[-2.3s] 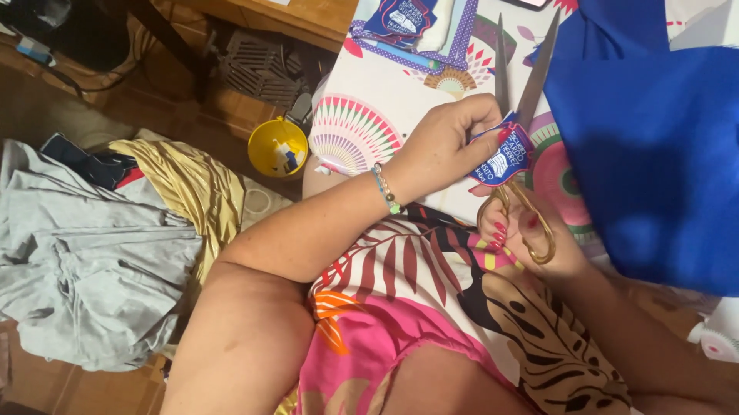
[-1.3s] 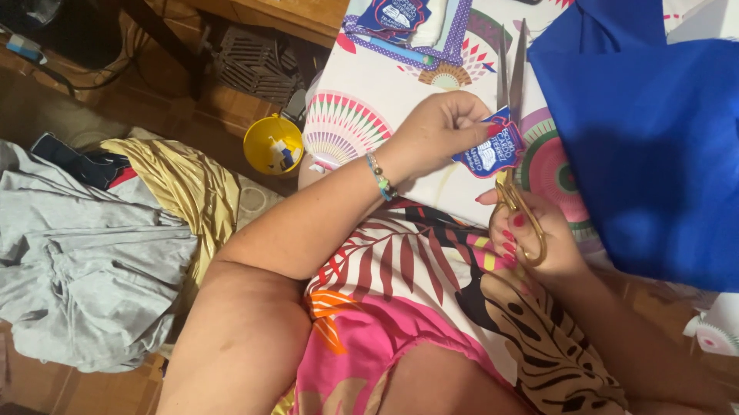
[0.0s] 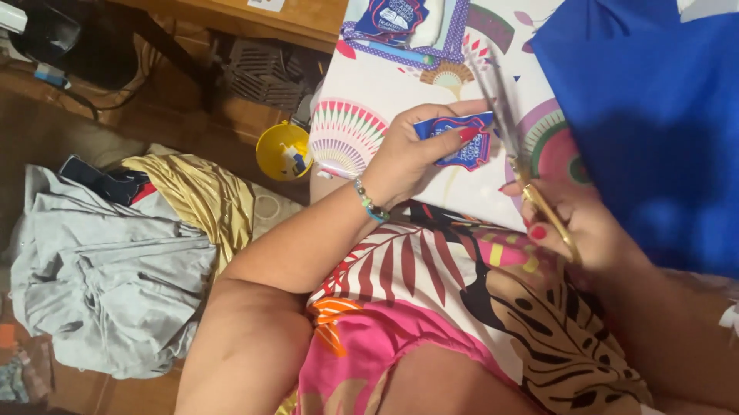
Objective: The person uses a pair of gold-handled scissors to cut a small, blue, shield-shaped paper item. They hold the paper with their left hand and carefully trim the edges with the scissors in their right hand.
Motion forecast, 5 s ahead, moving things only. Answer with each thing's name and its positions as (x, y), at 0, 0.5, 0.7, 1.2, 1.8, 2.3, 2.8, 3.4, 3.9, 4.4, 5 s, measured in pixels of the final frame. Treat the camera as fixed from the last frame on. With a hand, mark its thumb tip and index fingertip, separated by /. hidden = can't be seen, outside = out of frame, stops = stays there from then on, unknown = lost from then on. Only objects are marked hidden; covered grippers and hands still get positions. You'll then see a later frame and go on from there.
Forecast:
gold-handled scissors: (517, 164) (508, 164) (507, 162) (508, 163) (511, 168) (515, 173) (522, 183) (570, 108) (527, 177) (505, 177) (503, 180)
blue shield-shaped patch: (460, 139) (466, 142) (467, 142) (468, 144) (466, 148) (468, 149) (471, 150) (497, 161) (446, 112) (453, 128) (453, 131)
left hand: (466, 136)/(466, 129) (474, 135)/(474, 126) (475, 136)/(476, 127) (476, 137)/(477, 129) (476, 143)/(470, 141) (478, 143)/(474, 139) (479, 146)/(478, 136) (501, 173)/(509, 148) (445, 122)/(457, 96) (457, 131)/(464, 125) (458, 133)/(468, 126)
right hand: (529, 232)/(522, 215) (515, 224)/(501, 193) (511, 221)/(499, 192) (512, 221)/(499, 193) (522, 226)/(509, 205) (523, 228)/(514, 212) (528, 234)/(519, 223) (512, 175)/(531, 152) (533, 240)/(520, 215) (516, 231)/(500, 211) (511, 233)/(499, 213)

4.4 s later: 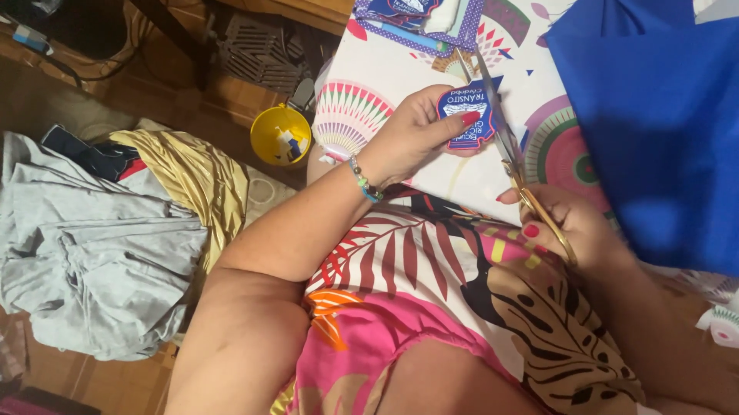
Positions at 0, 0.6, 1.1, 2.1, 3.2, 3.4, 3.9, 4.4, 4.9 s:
blue shield-shaped patch: (468, 116) (467, 120) (466, 117) (466, 123) (473, 123) (479, 123) (480, 126) (487, 130) (489, 134)
left hand: (472, 120)/(478, 114) (472, 122)/(483, 115) (471, 125)/(476, 117) (482, 136)/(474, 132) (487, 137)/(488, 133) (487, 132)/(491, 122) (483, 121)/(488, 123) (487, 124)/(495, 125) (489, 127)/(499, 125)

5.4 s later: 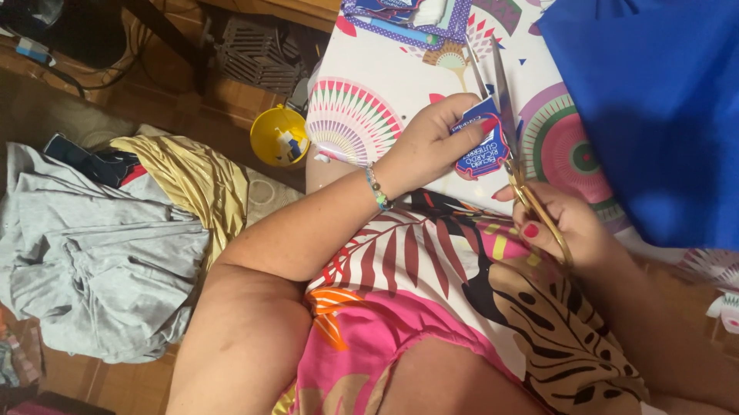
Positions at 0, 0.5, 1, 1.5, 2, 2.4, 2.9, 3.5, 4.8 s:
gold-handled scissors: (513, 168) (513, 169) (514, 169) (519, 176) (520, 183) (517, 181) (527, 179) (524, 171) (523, 181)
blue shield-shaped patch: (480, 141) (481, 144) (482, 147) (479, 151) (472, 156) (473, 157) (476, 142) (483, 141) (470, 150)
left hand: (488, 126)/(490, 134) (489, 132)/(495, 140) (489, 134)/(492, 143) (488, 137)/(489, 145) (487, 145)/(501, 150) (489, 148)/(502, 149) (486, 146)/(490, 130) (490, 126)/(497, 126) (486, 138)/(489, 142)
right hand: (518, 226)/(504, 208) (517, 225)/(501, 202) (520, 224)/(503, 205) (518, 232)/(508, 209) (520, 242)/(512, 212) (519, 240)/(511, 212) (526, 234)/(519, 210) (528, 226)/(513, 206) (527, 237)/(514, 214)

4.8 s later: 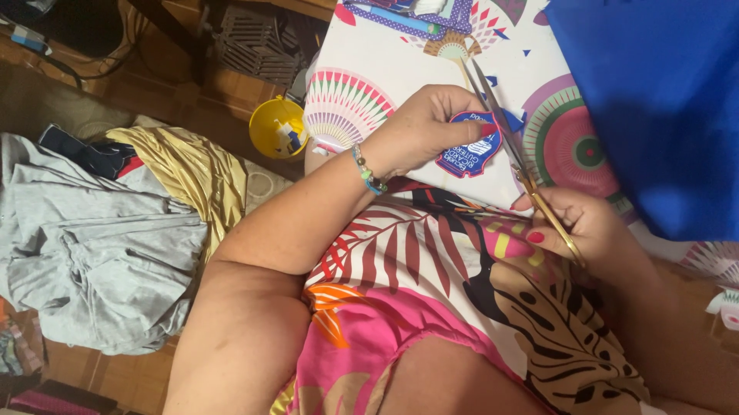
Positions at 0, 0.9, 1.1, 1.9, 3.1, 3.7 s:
blue shield-shaped patch: (471, 144) (470, 153) (469, 153) (473, 159) (481, 158) (486, 153)
left hand: (489, 131)/(491, 136) (489, 139)/(489, 146) (489, 136)/(492, 148) (491, 139)/(488, 154) (496, 135)/(498, 149) (501, 131)/(503, 146)
right hand: (529, 234)/(515, 210) (525, 237)/(510, 209) (525, 238)/(513, 211) (525, 234)/(511, 206) (515, 224)/(504, 206) (515, 222)/(507, 208)

